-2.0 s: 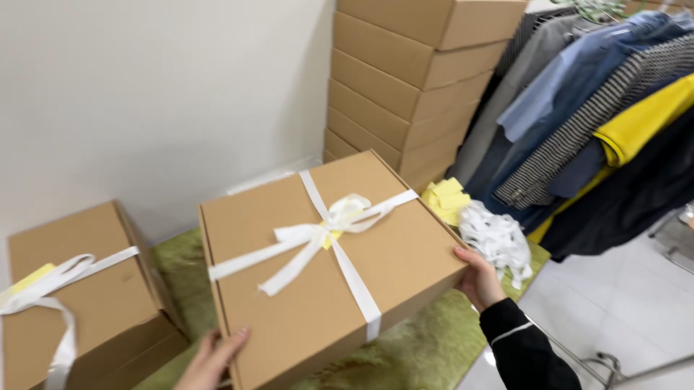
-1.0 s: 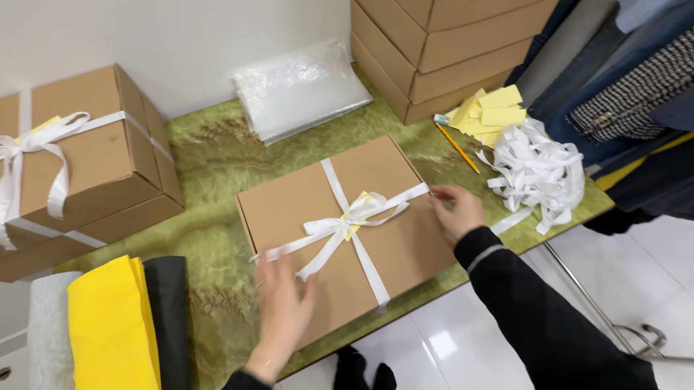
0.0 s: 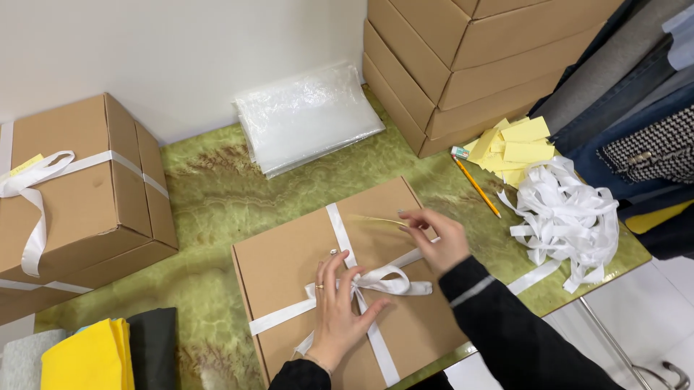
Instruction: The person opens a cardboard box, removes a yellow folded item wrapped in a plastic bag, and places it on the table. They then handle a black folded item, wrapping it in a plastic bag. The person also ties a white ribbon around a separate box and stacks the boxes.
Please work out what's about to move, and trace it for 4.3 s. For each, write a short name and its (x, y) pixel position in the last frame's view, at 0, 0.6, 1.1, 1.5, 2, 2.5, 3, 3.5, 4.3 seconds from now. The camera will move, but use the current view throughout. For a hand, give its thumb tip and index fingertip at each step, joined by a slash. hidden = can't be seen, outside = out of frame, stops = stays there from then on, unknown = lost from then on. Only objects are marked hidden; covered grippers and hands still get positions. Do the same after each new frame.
white satin ribbon: (358, 282) (358, 282) (358, 282) (358, 282) (350, 277) (324, 306) (336, 287) (328, 287) (371, 143)
yellow paper note: (380, 221) (487, 196) (521, 142) (516, 140) stops
left hand: (385, 296)/(365, 269) (486, 195)/(479, 200) (464, 213)/(461, 209) (321, 278)/(318, 269) (320, 316)/(314, 323) outside (335, 304)/(325, 317) (318, 321)/(320, 318) outside
right hand: (403, 226)/(403, 224) (501, 212)/(499, 205) (533, 149)/(531, 150) (443, 223)/(436, 223) (365, 250)/(370, 242) (358, 283)/(348, 259) (452, 337)/(447, 327) (353, 261)/(331, 258) (394, 110)/(412, 82)

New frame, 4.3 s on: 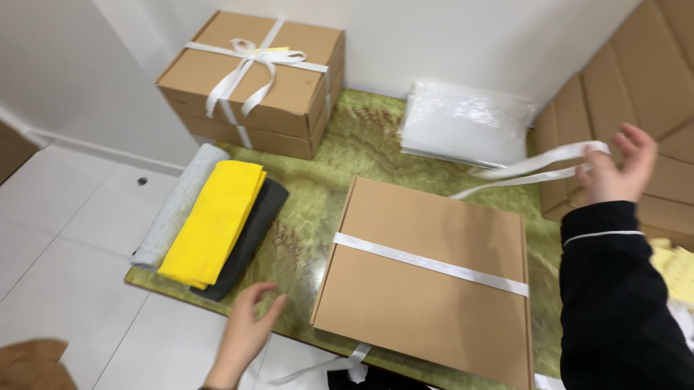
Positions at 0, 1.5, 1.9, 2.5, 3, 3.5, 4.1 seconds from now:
white satin ribbon: (531, 168) (618, 99) (513, 79) (478, 132) (558, 110) (533, 172) (522, 226)
left hand: (282, 301)/(275, 289) (554, 125)/(540, 166) outside (309, 86)/(306, 92) (583, 92)/(583, 131) (505, 103)/(493, 120) (496, 171)/(466, 191)
right hand: (574, 153)/(612, 138) outside/(661, 39) (548, 175)/(459, 215) (653, 155)/(609, 180) outside (557, 245)/(604, 207) (533, 268)/(524, 270)

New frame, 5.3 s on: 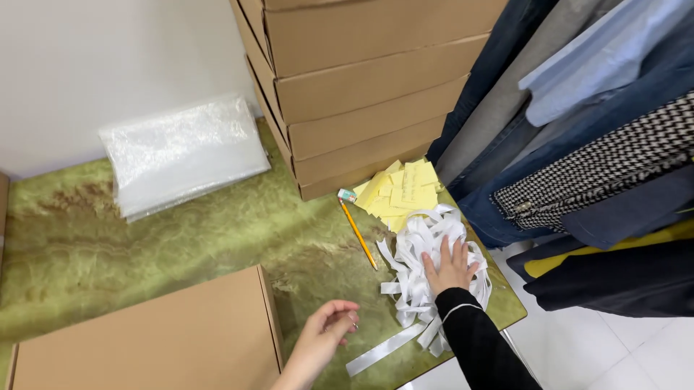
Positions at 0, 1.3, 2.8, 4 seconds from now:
flat brown cardboard box: (152, 341) outside (134, 349) (81, 352)
left hand: (351, 319)/(357, 312) outside outside outside
right hand: (426, 252)/(447, 238) (292, 380)/(310, 350) (302, 310)/(301, 282) (141, 337)/(190, 305)

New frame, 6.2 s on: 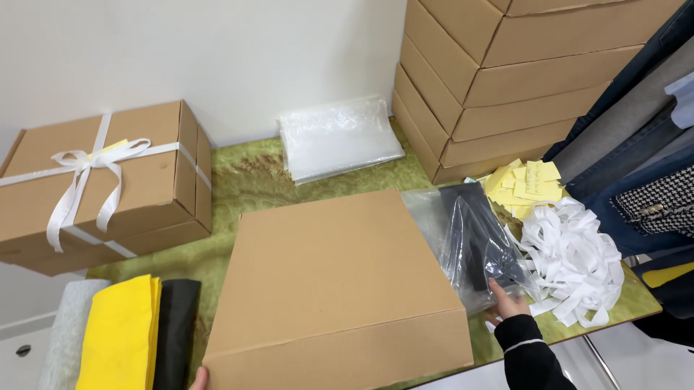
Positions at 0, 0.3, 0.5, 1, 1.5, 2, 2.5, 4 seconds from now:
flat brown cardboard box: hidden (337, 296) (333, 297) (327, 287) (305, 258) (301, 252) (316, 280) outside
clear plastic zip bag: (461, 244) (438, 311) stops
right hand: (489, 280)/(518, 293) (470, 295)/(453, 295) (437, 311)/(442, 308) (492, 278)/(456, 294) (456, 211)/(445, 214) (460, 160)/(421, 141) (465, 234)/(456, 186) outside

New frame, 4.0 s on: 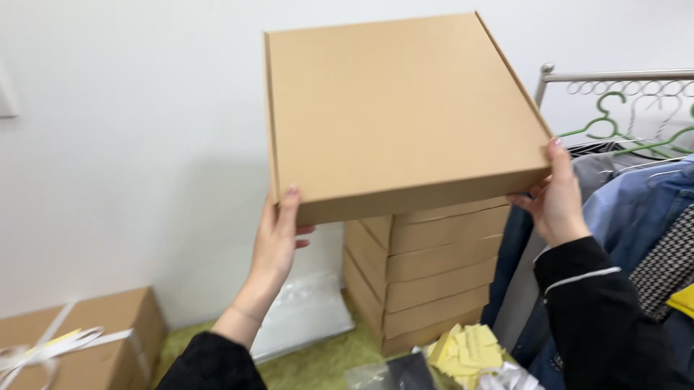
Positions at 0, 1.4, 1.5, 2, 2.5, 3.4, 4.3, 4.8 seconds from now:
flat brown cardboard box: (396, 119) (432, 132) (432, 132) hidden hidden hidden hidden hidden
clear plastic zip bag: (388, 375) (388, 375) (388, 375) (388, 375) outside outside outside outside
black folded garment: (410, 373) (410, 373) (410, 373) (410, 373) outside outside outside outside
left hand: (292, 191)/(295, 181) (377, 275)/(369, 262) (355, 326)/(356, 315) outside outside outside outside outside
right hand: (554, 144)/(539, 151) (460, 247)/(460, 239) (427, 306)/(420, 303) outside outside outside outside outside

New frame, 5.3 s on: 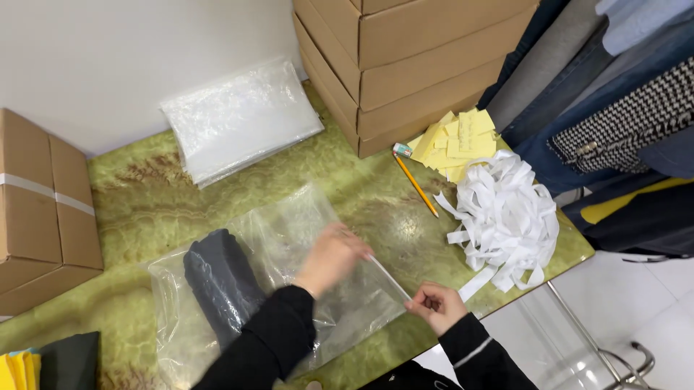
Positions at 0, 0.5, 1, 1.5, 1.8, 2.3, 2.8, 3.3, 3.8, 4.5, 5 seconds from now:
clear plastic zip bag: (276, 287) (288, 281) (277, 295) (278, 297) (284, 289) (280, 281) (274, 279) (307, 288) (304, 299) (271, 314) (219, 316)
black folded garment: (226, 287) (226, 287) (226, 287) (226, 287) (226, 287) (230, 309) (198, 323) (243, 296) (219, 326) (282, 321) (434, 278)
left hand: (367, 255)/(372, 254) (284, 173)/(278, 171) (387, 258)/(344, 233) (365, 277)/(366, 277) (328, 287)/(330, 287) (304, 300)/(301, 286) (195, 343)/(183, 331) (214, 345)/(213, 348) (205, 340)/(215, 339) (135, 323)/(153, 321) (157, 301)/(125, 289)
right hand: (404, 304)/(418, 311) (405, 308)/(423, 313) (398, 325)/(418, 327) (355, 255)/(354, 264) (391, 261)/(398, 232) (293, 273)/(286, 267) (214, 312)/(236, 299) (272, 290)/(294, 252) (231, 312)/(267, 266) (309, 315)/(300, 283) (464, 277)/(456, 242)

